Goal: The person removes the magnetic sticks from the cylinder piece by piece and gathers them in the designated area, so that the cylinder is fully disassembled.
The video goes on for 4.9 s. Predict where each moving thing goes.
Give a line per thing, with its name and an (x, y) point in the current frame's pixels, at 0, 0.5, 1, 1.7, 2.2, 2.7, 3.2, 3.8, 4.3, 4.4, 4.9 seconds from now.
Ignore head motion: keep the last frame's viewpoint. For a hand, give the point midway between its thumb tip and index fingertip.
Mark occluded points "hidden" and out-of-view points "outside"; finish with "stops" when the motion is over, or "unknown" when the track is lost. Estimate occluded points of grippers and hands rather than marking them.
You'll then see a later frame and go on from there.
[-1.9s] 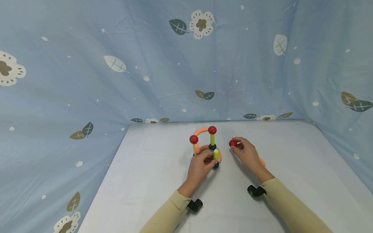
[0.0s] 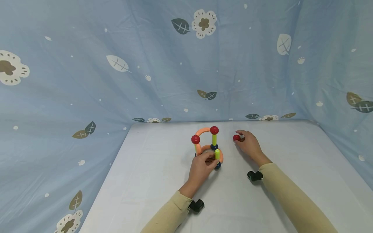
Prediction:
lime green straight stick: (217, 155) (217, 155) (217, 156) (217, 155) (217, 156) (217, 156) (218, 156) (219, 157) (207, 164) (203, 164) (186, 161)
right hand: (236, 138) (237, 139) (227, 153) (222, 165) (219, 165) stops

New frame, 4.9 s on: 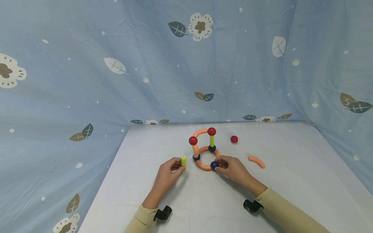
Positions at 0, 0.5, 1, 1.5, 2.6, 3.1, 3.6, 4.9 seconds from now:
lime green straight stick: (184, 162) (171, 156) (163, 155) stops
orange curved stick: (195, 151) (195, 151) (195, 151) (195, 151) (195, 151) (195, 151) (195, 151) (202, 156)
orange curved stick: (200, 131) (200, 131) (200, 131) (200, 131) (200, 131) (200, 131) (200, 131) (195, 137)
red magnetic ball: (193, 140) (193, 140) (193, 140) (193, 140) (193, 140) (193, 140) (193, 140) (195, 148)
left hand: (183, 167) (169, 159) (161, 156) (159, 157) (162, 155) (181, 158) (193, 157) (197, 164)

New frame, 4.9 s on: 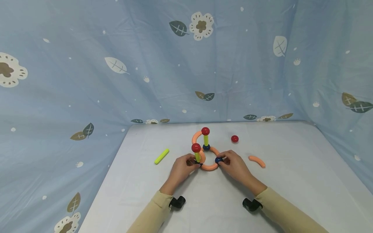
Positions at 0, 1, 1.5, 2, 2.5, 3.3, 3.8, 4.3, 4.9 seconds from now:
orange curved stick: (203, 155) (213, 158) (214, 158) stops
orange curved stick: (195, 137) (195, 147) (195, 147) (195, 143) stops
red magnetic ball: (196, 148) (206, 154) stops
left hand: (197, 164) (203, 171) (202, 171) (193, 163) (190, 152) (206, 156) stops
right hand: (218, 162) (219, 154) (219, 154) (219, 156) (217, 157) (210, 159) stops

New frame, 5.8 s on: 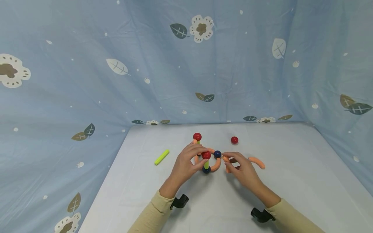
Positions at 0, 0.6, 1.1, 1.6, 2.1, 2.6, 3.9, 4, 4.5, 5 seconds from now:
orange curved stick: (227, 161) (248, 161) (266, 160) (273, 163) stops
left hand: (207, 156) (207, 156) (206, 156) (207, 156) (206, 156) (207, 156) (199, 151) (199, 151) (200, 153) (200, 155)
right hand: (222, 160) (246, 162) (264, 160) (272, 164) (272, 164) (269, 161) (224, 160) (219, 160) (205, 157) (203, 157)

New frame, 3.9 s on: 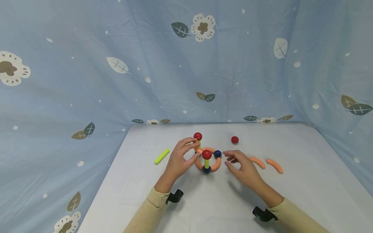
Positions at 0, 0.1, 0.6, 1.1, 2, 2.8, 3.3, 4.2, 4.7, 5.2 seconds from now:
orange curved stick: (196, 147) (196, 147) (195, 147) (195, 147) (195, 146) (193, 147) (193, 144) (191, 141) stops
left hand: (199, 150) (199, 151) (200, 153) (200, 154) (200, 154) (197, 151) (195, 143) (195, 137) stops
right hand: (224, 160) (219, 160) (205, 157) stops

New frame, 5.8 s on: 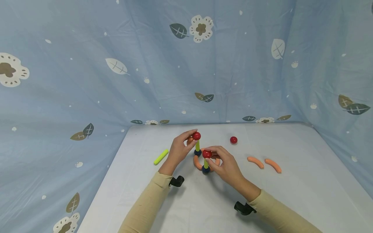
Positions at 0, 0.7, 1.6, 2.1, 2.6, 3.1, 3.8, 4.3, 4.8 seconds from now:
red magnetic ball: (207, 153) (207, 153) (206, 154) (206, 154) (207, 154) (213, 152) (232, 147) stops
left hand: (196, 136) (191, 138) (195, 158) (204, 164) stops
right hand: (204, 157) (204, 156) (204, 156) (204, 156) (204, 157) (211, 154) (232, 148) stops

